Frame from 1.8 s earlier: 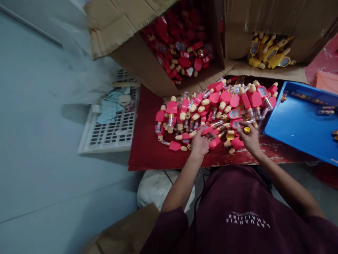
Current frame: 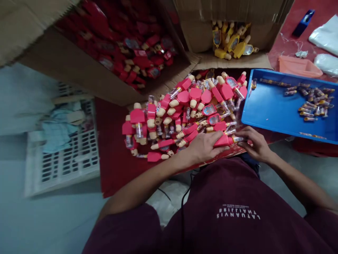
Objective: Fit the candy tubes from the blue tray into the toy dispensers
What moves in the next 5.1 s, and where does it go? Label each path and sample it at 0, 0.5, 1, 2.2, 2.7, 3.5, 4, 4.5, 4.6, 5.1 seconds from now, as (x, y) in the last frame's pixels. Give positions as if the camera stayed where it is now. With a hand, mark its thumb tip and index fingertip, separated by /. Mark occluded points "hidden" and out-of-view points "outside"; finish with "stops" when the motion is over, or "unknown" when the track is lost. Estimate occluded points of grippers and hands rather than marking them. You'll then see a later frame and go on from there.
red toy dispenser: (223, 140) (233, 162) (229, 164) (220, 157) (222, 159) (218, 160) (202, 155) (215, 144) stops
clear candy tube with yellow cap: (239, 139) (243, 158) (240, 161) (233, 154) (235, 158) (232, 159) (216, 154) (231, 138) stops
left hand: (157, 149)/(153, 142) (159, 160)/(157, 154) (155, 161)/(154, 157) (152, 158)/(150, 151) (153, 159)/(151, 152) (154, 161)/(150, 151) (143, 161)/(139, 149) (118, 129)/(113, 119) (119, 129)/(113, 120) (121, 132)/(115, 121)
right hand: (167, 145)/(162, 137) (172, 157)/(166, 149) (166, 158)/(168, 159) (162, 153)/(160, 154) (162, 154)/(161, 156) (161, 157)/(159, 155) (149, 157)/(147, 154) (168, 141)/(167, 138) (171, 142)/(170, 139) (167, 139)/(165, 137)

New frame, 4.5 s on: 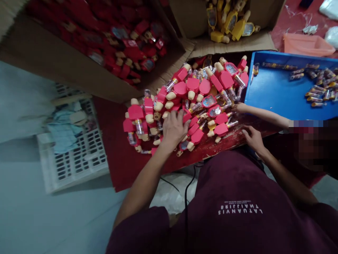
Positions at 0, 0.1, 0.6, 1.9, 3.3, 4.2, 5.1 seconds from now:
red toy dispenser: (221, 130) (221, 130) (221, 130) (226, 125) (245, 134) stops
left hand: (118, 121)/(112, 112) (119, 122)/(112, 112) (121, 125)/(115, 113) (147, 136)/(152, 126) (147, 135)/(149, 128) (149, 140)/(153, 137) (145, 143)/(151, 136)
right hand: (171, 132)/(170, 128) (174, 133)/(173, 130) (170, 130)/(168, 128) (123, 55)/(131, 60) (264, 29)/(276, 31) (163, 138)/(160, 135) (161, 131)/(160, 129)

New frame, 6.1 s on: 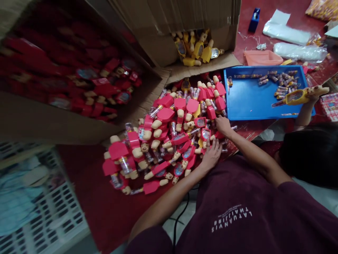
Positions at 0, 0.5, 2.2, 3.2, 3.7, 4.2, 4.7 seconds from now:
red toy dispenser: (219, 134) (201, 104) stops
clear candy tube with yellow cap: (232, 128) hidden (207, 100) stops
red toy dispenser: hidden hidden (121, 87) (208, 117) (205, 124) (202, 122) (200, 122)
clear candy tube with yellow cap: hidden hidden (239, 80) (221, 117) (219, 125) (217, 124) (214, 124)
left hand: (147, 152)/(150, 145) (147, 147)/(151, 139) (56, 94)/(46, 87) (147, 130)/(146, 130) (147, 137)/(146, 137) (148, 134)/(148, 135) (144, 134)/(142, 132)
right hand: (144, 122)/(144, 123) (157, 116)/(158, 117) (199, 100)/(201, 97) (161, 143)/(159, 137) (159, 148)/(160, 146) (157, 148)/(157, 143) (154, 146)/(153, 143)

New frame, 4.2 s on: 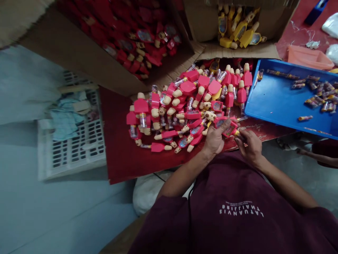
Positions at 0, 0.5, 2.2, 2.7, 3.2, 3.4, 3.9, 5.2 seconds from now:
red toy dispenser: (224, 126) (222, 126) (184, 84) hidden hidden hidden hidden hidden
clear candy tube with yellow cap: (241, 136) (237, 135) (193, 73) hidden hidden hidden hidden hidden
red toy dispenser: hidden hidden hidden hidden hidden (190, 77) (223, 132) (225, 142)
clear candy tube with yellow cap: hidden hidden hidden hidden (246, 48) (232, 73) (237, 127) (233, 138)
clear candy tube with yellow cap: hidden hidden hidden hidden (260, 49) (249, 74) (253, 128) (240, 132)
left hand: (160, 120)/(160, 123) (156, 119)/(155, 118) (114, 79)/(108, 71) (86, 47)/(81, 41) unknown

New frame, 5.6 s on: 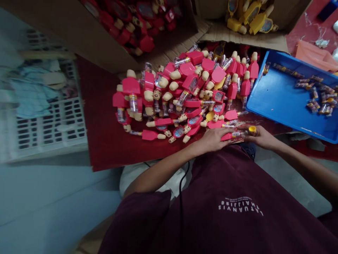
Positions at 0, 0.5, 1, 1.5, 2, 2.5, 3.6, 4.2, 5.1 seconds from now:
red toy dispenser: (226, 136) (226, 139) (228, 144) (228, 146) (232, 150) (231, 150) (228, 145) (226, 144) (263, 137)
clear candy tube with yellow cap: (239, 134) (238, 137) (241, 140) (241, 141) (245, 148) (243, 148) (240, 144) (238, 143) (284, 138)
clear candy tube with yellow cap: (250, 130) (250, 127) (253, 137) (254, 134) (257, 140) (255, 139) (252, 136) (251, 141) outside
left hand: (157, 142)/(162, 131) (158, 143)/(162, 132) (158, 146)/(162, 136) (160, 148)/(164, 138) (156, 149)/(165, 138) (156, 149)/(163, 137) (154, 142)/(162, 134) (155, 145)/(159, 135) (154, 115)/(149, 104)
right hand: (168, 137)/(166, 135) (169, 131)/(171, 135) (169, 141)/(172, 140) (172, 140)/(175, 143) (172, 139)/(180, 147) (171, 137)/(173, 144) (170, 135)/(175, 144) (168, 141)/(170, 141) (239, 107)/(239, 107)

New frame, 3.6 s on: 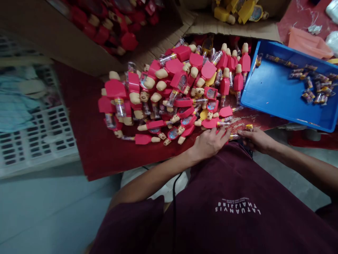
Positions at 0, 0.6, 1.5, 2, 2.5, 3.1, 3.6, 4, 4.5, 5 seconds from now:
red toy dispenser: (223, 139) (222, 138) (259, 129) (233, 114) stops
clear candy tube with yellow cap: (236, 137) (233, 136) (281, 129) (250, 112) stops
clear candy tube with yellow cap: (247, 128) (247, 133) outside (337, 77) (302, 44) (281, 93) (276, 124) (265, 122) (268, 125) (275, 144)
red toy dispenser: hidden hidden hidden hidden hidden (232, 102) (235, 130) (235, 133) (235, 133) (236, 139)
clear candy tube with yellow cap: hidden hidden hidden hidden (282, 47) (259, 93) (257, 123) (250, 130) (255, 126) (259, 136)
left hand: (149, 141)/(157, 131) (150, 144)/(154, 133) (148, 112)/(142, 101) (69, 32)/(58, 20) unknown
right hand: (165, 132)/(171, 141) (163, 139)/(165, 138) (234, 98)/(234, 97) unknown

